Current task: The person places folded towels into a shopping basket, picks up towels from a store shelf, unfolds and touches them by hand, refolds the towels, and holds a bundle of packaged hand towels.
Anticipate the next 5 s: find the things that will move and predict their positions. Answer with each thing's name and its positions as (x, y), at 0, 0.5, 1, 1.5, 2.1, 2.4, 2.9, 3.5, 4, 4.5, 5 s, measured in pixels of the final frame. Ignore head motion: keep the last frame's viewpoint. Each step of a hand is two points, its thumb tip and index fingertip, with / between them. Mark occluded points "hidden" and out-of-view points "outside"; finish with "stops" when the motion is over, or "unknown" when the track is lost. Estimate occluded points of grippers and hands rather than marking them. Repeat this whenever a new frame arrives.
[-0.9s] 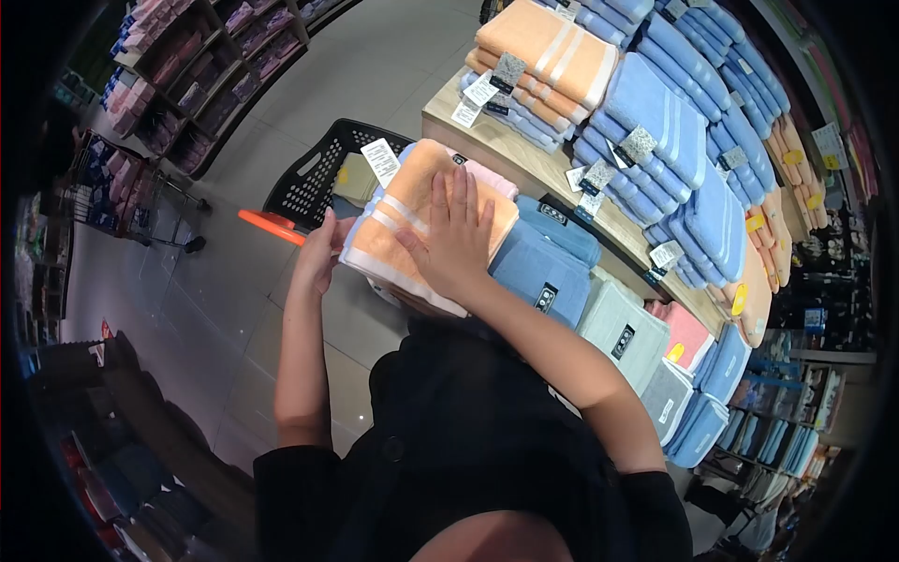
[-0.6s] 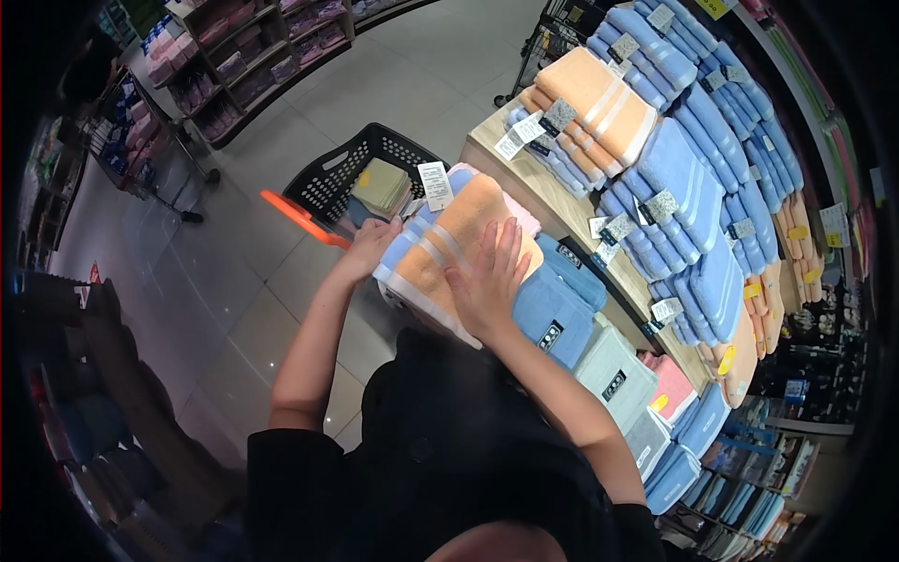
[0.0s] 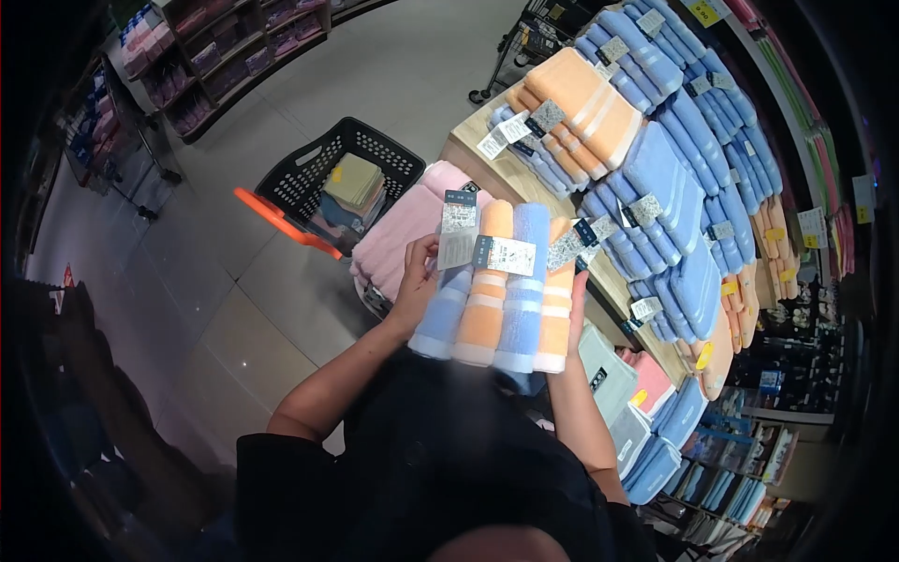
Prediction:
stack of folded blue and peach towels: (494, 285) (574, 346) (584, 356) (631, 346) (630, 373) (614, 369) (609, 373) (606, 371) stops
left hand: (437, 259)/(443, 235) (565, 332)/(565, 313) (566, 314)/(574, 320) (598, 292)/(606, 293) (621, 387)/(626, 302) (595, 376)/(608, 303) (591, 395)/(608, 306) (607, 370)/(600, 307) (569, 369)/(581, 296) (578, 332)/(578, 317) (589, 338)/(595, 347)
right hand: (587, 272)/(540, 251) (609, 367)/(613, 335) (635, 359)/(613, 336) (697, 375)/(680, 339) (630, 401)/(663, 361) (610, 395)/(658, 355) (606, 400)/(656, 361) (605, 400)/(657, 362) (608, 397)/(656, 368) (657, 389)/(649, 347) (652, 395)/(651, 355)

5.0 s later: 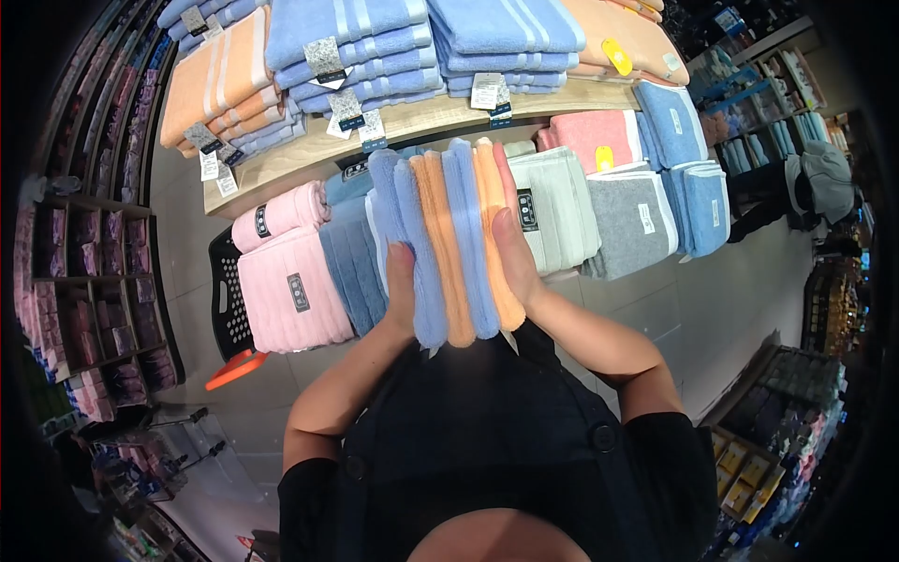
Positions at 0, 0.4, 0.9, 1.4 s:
stack of folded blue and peach towels: (447, 242) (413, 190) (422, 209) (414, 312)
left hand: (379, 240)/(439, 207) (398, 192)/(396, 166) (358, 173)/(388, 156) (361, 279)/(396, 249)
right hand: (515, 211)/(496, 148) (433, 170)/(452, 107) (443, 110)/(449, 95) (518, 241)/(502, 182)

